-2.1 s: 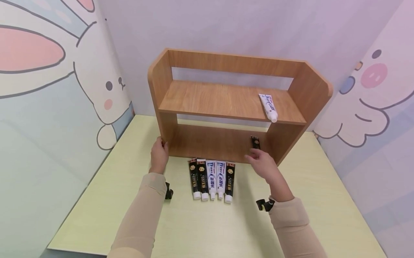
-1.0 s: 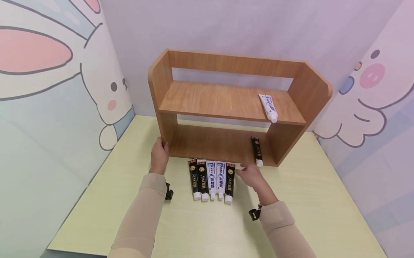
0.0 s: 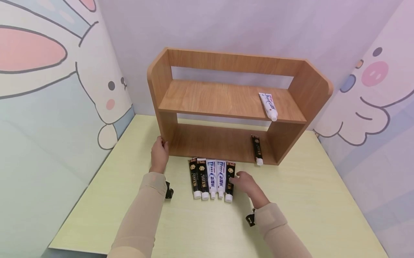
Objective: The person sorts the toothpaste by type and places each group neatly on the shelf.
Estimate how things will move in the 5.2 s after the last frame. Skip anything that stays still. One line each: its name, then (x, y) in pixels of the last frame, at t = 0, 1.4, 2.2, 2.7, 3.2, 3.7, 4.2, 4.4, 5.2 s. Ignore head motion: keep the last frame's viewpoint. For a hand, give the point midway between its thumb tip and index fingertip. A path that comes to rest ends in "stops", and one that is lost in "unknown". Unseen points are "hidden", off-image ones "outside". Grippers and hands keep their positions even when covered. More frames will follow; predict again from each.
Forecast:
black toothpaste tube: (230, 181) (230, 181) (230, 182) (231, 182) (233, 178) (234, 172) (235, 166) (235, 164) (235, 156)
right hand: (235, 179) (231, 186) (231, 185) (233, 184) (236, 181) (236, 174) (237, 169) (236, 167) (238, 159)

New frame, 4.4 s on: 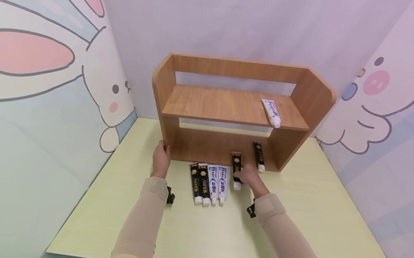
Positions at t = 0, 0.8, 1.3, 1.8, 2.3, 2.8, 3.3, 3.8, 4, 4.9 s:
black toothpaste tube: (237, 170) (237, 161) (238, 157) stops
right hand: (238, 173) (239, 164) (240, 160) (238, 157) (239, 157) (239, 156) (239, 156) (242, 156) (242, 157) (237, 164)

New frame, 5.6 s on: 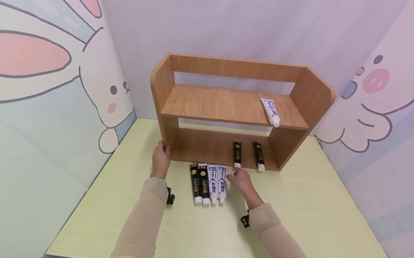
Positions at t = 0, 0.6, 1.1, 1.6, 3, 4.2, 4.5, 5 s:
white and blue toothpaste tube: (222, 184) (222, 184) (222, 184) (223, 184) (224, 183) (228, 175) (228, 172) (228, 166)
right hand: (232, 174) (226, 185) (222, 189) (222, 190) (225, 188) (229, 179) (229, 176) (230, 170)

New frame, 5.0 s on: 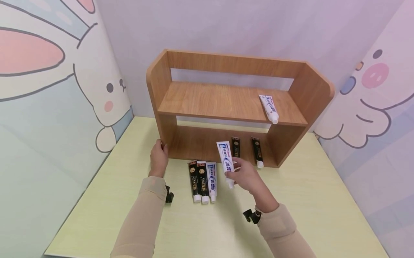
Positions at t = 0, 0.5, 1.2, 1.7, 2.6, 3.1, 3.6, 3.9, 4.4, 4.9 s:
white and blue toothpaste tube: (227, 163) (229, 156) (233, 143) (234, 130) (235, 111) (236, 108) stops
right hand: (229, 167) (231, 161) (236, 149) (237, 132) (236, 113) (237, 109) (235, 110) (235, 109) (237, 105) (240, 104)

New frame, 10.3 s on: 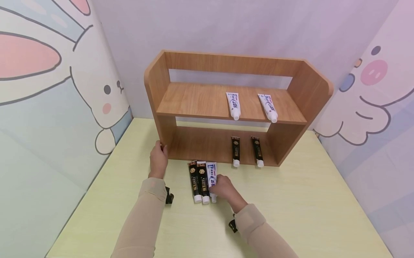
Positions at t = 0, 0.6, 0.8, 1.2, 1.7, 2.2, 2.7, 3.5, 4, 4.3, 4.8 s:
white and blue toothpaste tube: (212, 181) (212, 181) (213, 181) (215, 180) (215, 175) (213, 169) (211, 159) (208, 141) (206, 123) (205, 117) (206, 109)
right hand: (213, 188) (213, 188) (215, 185) (217, 184) (218, 179) (215, 172) (214, 163) (211, 146) (207, 125) (207, 118) (207, 108)

